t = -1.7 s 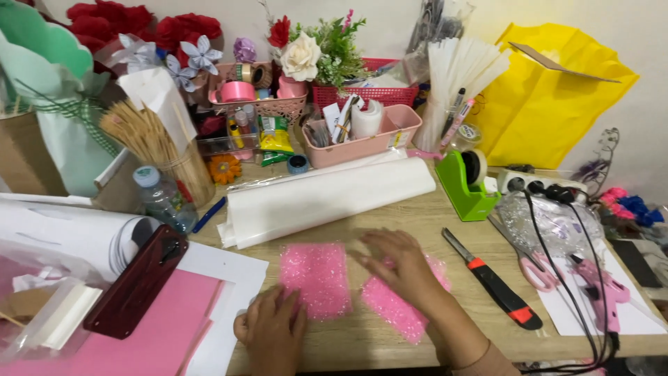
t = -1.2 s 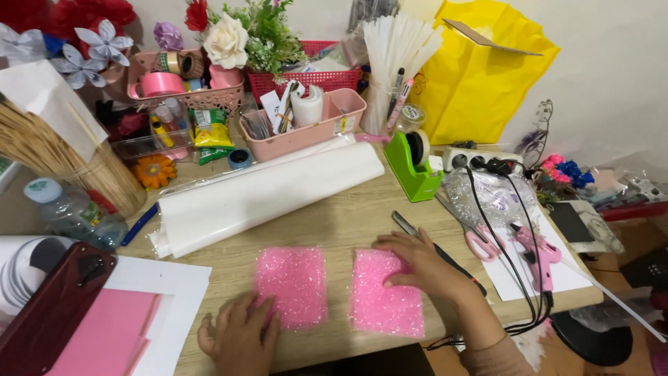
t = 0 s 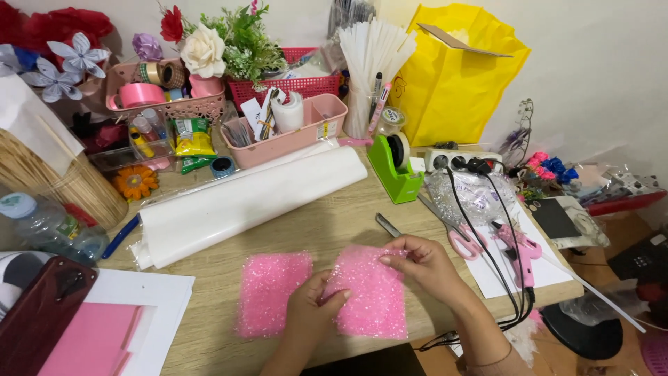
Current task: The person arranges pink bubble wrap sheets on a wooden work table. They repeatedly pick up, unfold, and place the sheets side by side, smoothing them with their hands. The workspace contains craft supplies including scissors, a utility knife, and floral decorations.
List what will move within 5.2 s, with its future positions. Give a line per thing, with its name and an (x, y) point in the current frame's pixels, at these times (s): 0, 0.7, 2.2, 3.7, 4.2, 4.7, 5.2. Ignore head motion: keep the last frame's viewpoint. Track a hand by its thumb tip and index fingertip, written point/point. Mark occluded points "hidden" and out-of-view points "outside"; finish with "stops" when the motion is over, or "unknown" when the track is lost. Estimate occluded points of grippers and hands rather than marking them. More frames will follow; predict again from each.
sheer pink glitter sheet: (362, 282) (294, 291) (350, 269) (283, 307) (282, 291) (284, 282) (287, 282)
left hand: (349, 294)/(344, 277) (291, 303)/(270, 272) (373, 295)/(368, 283) (255, 315)/(254, 311) (264, 269)/(256, 275) (260, 266)/(266, 262) (266, 264)/(277, 270)
right hand: (385, 263)/(381, 255) (325, 270)/(320, 256) (374, 291)/(371, 269) (403, 253)/(400, 233) (409, 265)/(404, 242) stops

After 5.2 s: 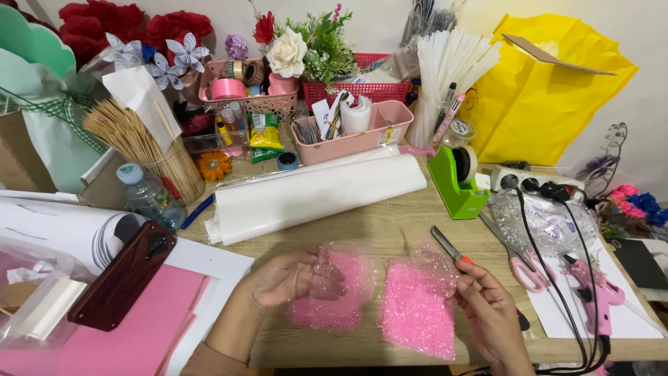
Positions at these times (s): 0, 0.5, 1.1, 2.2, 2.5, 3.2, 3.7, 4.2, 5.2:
sheer pink glitter sheet: (426, 275) (426, 274) (426, 277) (325, 283) (327, 284) (321, 289) stops
left hand: (319, 259)/(328, 267) (314, 263)/(317, 263) (306, 256)/(307, 263) (319, 306)/(288, 262) (321, 305)/(296, 273) (382, 340)/(373, 314) (406, 347)/(404, 329) (411, 306)/(411, 277) (417, 299)/(418, 294)
right hand: (462, 285)/(458, 263) (464, 286)/(459, 264) (463, 288)/(458, 266) (356, 259)/(344, 244) (353, 265)/(340, 251) (427, 302)/(431, 268) (439, 292)/(438, 288) (438, 300)/(442, 289) (431, 305)/(437, 278)

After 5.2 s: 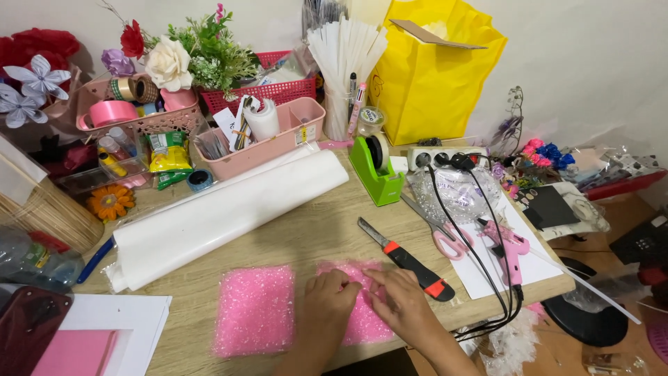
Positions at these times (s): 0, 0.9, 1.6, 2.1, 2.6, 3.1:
sheer pink glitter sheet: (358, 300) (353, 297) (310, 308) (257, 304) (248, 308) (247, 309)
left hand: (352, 294)/(352, 289) (353, 344)/(352, 327) (270, 281)/(272, 281) (244, 290)/(251, 277) (249, 354)/(261, 342) (212, 302)/(183, 272)
right hand: (363, 299)/(363, 272) (367, 268)/(361, 250) (351, 270)/(346, 251) (293, 257)/(273, 248) (268, 291)/(255, 286) (291, 287)/(310, 242)

